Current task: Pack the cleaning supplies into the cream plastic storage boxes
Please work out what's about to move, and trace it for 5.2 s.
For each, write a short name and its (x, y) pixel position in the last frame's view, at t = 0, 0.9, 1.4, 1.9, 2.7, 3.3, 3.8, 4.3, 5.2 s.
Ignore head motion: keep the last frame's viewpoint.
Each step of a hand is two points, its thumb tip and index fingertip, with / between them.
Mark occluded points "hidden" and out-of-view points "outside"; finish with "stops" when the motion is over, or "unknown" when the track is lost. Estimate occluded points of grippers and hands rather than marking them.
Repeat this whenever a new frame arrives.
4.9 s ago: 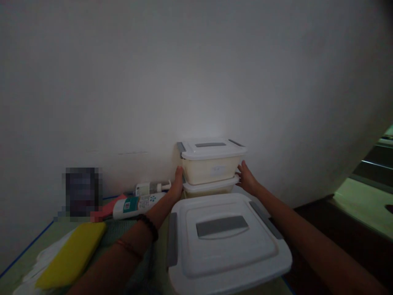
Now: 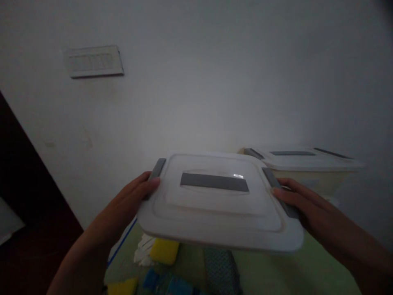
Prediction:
cream plastic storage box: (218, 221) (224, 273) (225, 276) (226, 271) (223, 266) outside outside outside (201, 245)
white box lid with gray handle: (216, 193) (221, 223) (222, 226) (224, 225) (221, 221) (224, 238) (222, 241) (228, 233) outside
left hand: (165, 181)/(167, 175) (185, 200)/(185, 210) unknown
right hand: (272, 186)/(261, 188) (257, 211)/(268, 235) (258, 213)/(268, 238) (259, 213)/(279, 244) (263, 221)/(258, 229) (236, 231)/(230, 226) (237, 234)/(226, 229) (235, 226)/(230, 218) (329, 290)/(317, 271)

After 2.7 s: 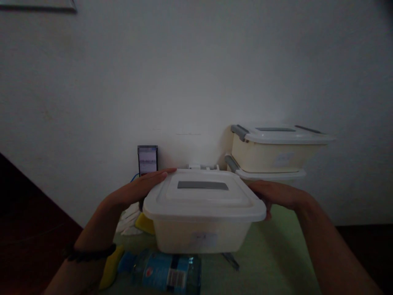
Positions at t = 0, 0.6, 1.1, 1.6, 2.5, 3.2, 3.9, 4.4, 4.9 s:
cream plastic storage box: (203, 227) (203, 251) (198, 255) (195, 259) (183, 212) (255, 235) (276, 221) (281, 210) (281, 210)
white box lid with gray handle: (203, 191) (205, 204) (203, 207) (209, 199) (301, 245) (325, 292) stops
green cleaning cloth with checkered trim: (231, 261) (231, 261) (231, 261) (231, 261) (231, 261) (231, 261) (231, 261) (210, 223) (187, 181)
left hand: (168, 171)/(177, 171) (173, 176)/(180, 171) (173, 175)/(174, 166) (169, 166)/(180, 180) (163, 179)/(166, 184) (199, 180)/(203, 176) (210, 194)/(213, 190) unknown
right hand: (242, 190)/(237, 197) (217, 199)/(212, 195) (217, 201)/(208, 198) (216, 194)/(212, 188) (286, 237)/(280, 225) (286, 195)/(271, 192) (295, 187)/(291, 188) (244, 196)/(240, 188) (199, 189)/(204, 195)

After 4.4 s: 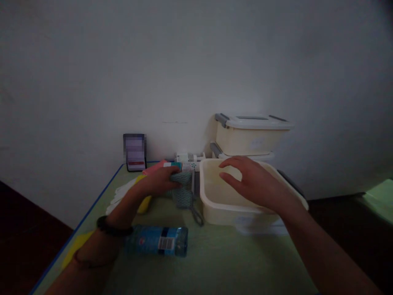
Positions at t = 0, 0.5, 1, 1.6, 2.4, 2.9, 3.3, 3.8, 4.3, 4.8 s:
green cleaning cloth with checkered trim: (192, 198) (171, 161) (170, 155) (180, 167) (198, 180) (180, 175) (221, 164) (158, 177) (175, 194) (177, 195)
right hand: (222, 172)/(219, 167) (182, 167)/(187, 172) (178, 165)/(177, 167) (205, 146)/(198, 145) (209, 136)/(216, 142) (205, 143)/(203, 146) unknown

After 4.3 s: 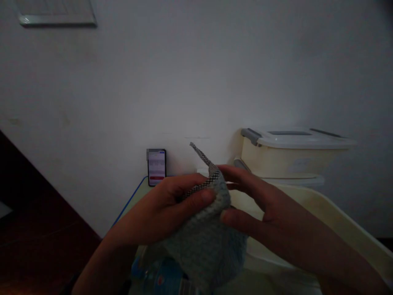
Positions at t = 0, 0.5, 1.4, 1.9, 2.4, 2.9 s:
green cleaning cloth with checkered trim: (208, 238) (209, 237) (233, 192) (210, 209) (194, 223) (194, 207)
left hand: (212, 196)/(223, 202) (211, 204)/(222, 199) (176, 164)/(182, 155) (180, 161)/(183, 160) (191, 172)/(193, 171) (193, 170)/(195, 172)
right hand: (220, 213)/(214, 168) (224, 207)/(229, 202) (307, 143)/(279, 160) (257, 180)/(251, 180) (251, 184)/(239, 170) (221, 205)/(218, 202)

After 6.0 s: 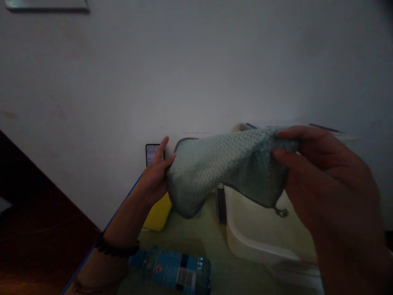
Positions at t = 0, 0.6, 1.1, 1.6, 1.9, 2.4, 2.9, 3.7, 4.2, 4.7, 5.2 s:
green cleaning cloth with checkered trim: (227, 166) (236, 170) (227, 174) (227, 182) (232, 209) (265, 214) (277, 210) (276, 213) (274, 207) (268, 210) (267, 206)
left hand: (181, 158)/(170, 140) (178, 179)/(181, 159) (170, 157)/(174, 158) (191, 168)/(188, 167) (218, 196)/(219, 188) (209, 199)/(211, 188) (213, 211)/(209, 198) (211, 199)/(200, 196) (214, 196)/(209, 198) (218, 210)/(211, 207) (209, 196)/(201, 189)

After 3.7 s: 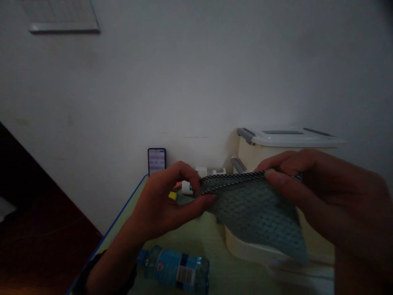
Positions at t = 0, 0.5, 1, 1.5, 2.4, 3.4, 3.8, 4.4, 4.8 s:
green cleaning cloth with checkered trim: (261, 209) (261, 204) (255, 207) (254, 203) (152, 216) (209, 209) (203, 206) (200, 195) (196, 208)
left hand: (206, 198)/(196, 195) (210, 196)/(205, 197) (213, 208)/(206, 205) (205, 196)/(198, 189) unknown
right hand: (265, 181)/(277, 188) (269, 172)/(270, 173) (261, 182)/(262, 176) (268, 175)/(271, 169) (206, 243)/(189, 191) (235, 163)/(238, 155) (224, 179)/(217, 157) (223, 182)/(218, 170) (220, 172)/(226, 179)

